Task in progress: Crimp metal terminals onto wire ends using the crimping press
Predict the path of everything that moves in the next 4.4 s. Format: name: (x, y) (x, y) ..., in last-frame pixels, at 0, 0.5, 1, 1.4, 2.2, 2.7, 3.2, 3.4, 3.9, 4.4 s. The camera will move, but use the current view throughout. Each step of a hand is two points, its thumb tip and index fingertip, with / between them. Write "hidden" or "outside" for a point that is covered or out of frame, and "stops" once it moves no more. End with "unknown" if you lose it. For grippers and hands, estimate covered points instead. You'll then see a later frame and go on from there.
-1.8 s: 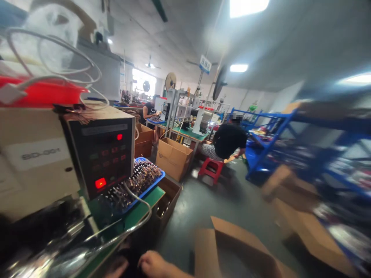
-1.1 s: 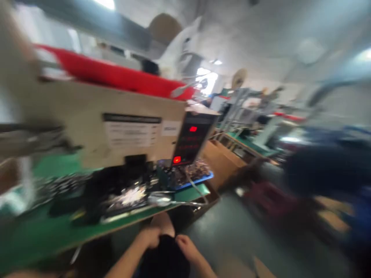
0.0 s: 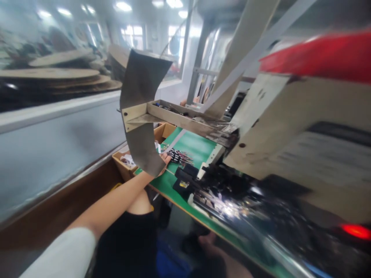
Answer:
short grey multi-wire cable with black sleeve: hidden (168, 195) (177, 230) (189, 233) (188, 232) (191, 233) (190, 233) (189, 231) (189, 233) (192, 234)

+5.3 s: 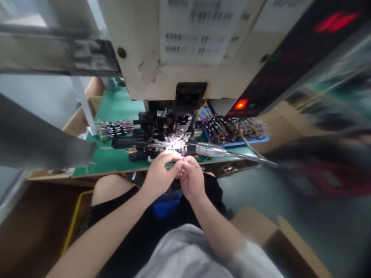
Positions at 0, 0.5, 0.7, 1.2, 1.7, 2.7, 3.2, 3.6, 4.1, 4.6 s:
short grey multi-wire cable with black sleeve: (183, 164) (182, 158) (178, 160) (178, 160) (175, 156) (176, 151) stops
left hand: (181, 163)/(184, 162) (180, 161)/(183, 161) (177, 162)/(180, 165) (176, 165)/(177, 169) (174, 161)/(176, 162) (174, 157)/(177, 154) stops
right hand: (183, 162)/(185, 166) (182, 159)/(182, 158) (179, 155)/(179, 154) (182, 157)/(186, 148) (175, 152)/(176, 156) (178, 150)/(176, 148) stops

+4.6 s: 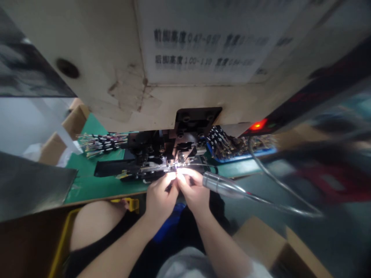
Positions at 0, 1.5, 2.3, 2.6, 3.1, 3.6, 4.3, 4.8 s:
short grey multi-wire cable with black sleeve: (176, 174) (178, 174) (179, 174) (178, 175) (177, 174) (177, 174) (179, 173) (184, 184)
left hand: (176, 180)/(178, 177) (176, 180)/(179, 175) (179, 178)/(181, 178) (178, 181)/(180, 179) (176, 180)/(179, 176) (177, 180)/(179, 178) (177, 179)/(180, 176) (177, 186)/(179, 185)
right hand: (179, 174)/(178, 172) (180, 173)/(177, 168) (181, 174)/(181, 175) (181, 175)/(180, 171) (180, 173)/(178, 168) (179, 175)/(180, 170) (181, 174)/(178, 168) (179, 192)/(179, 183)

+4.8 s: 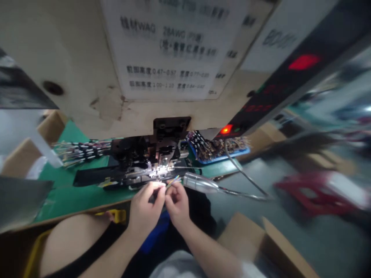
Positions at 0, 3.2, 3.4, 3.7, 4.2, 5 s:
short grey multi-wire cable with black sleeve: hidden hidden hidden (87, 199) (98, 196) (130, 212)
right hand: (165, 194)/(165, 185) (202, 201)/(199, 207) (202, 204)/(200, 206) (185, 197)/(183, 192) (127, 228)/(121, 227) (130, 218)/(130, 215)

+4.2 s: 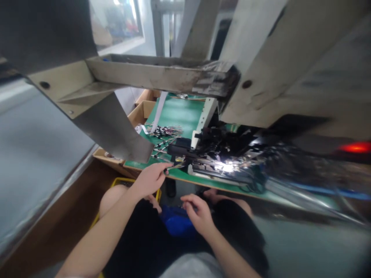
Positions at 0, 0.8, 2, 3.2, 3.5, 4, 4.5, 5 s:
short grey multi-wire cable with black sleeve: (172, 168) (200, 189) (238, 180) stops
left hand: (163, 172)/(173, 166) (197, 187)/(201, 189) (229, 180)/(230, 185) (224, 177)/(227, 174) (225, 177)/(227, 179) (226, 177)/(230, 176) (225, 176)/(228, 175) (227, 179)/(230, 177)
right hand: (186, 202)/(181, 198) (200, 194)/(200, 192) (235, 175)/(237, 176) (232, 173)/(230, 168) (232, 174)/(231, 170) stops

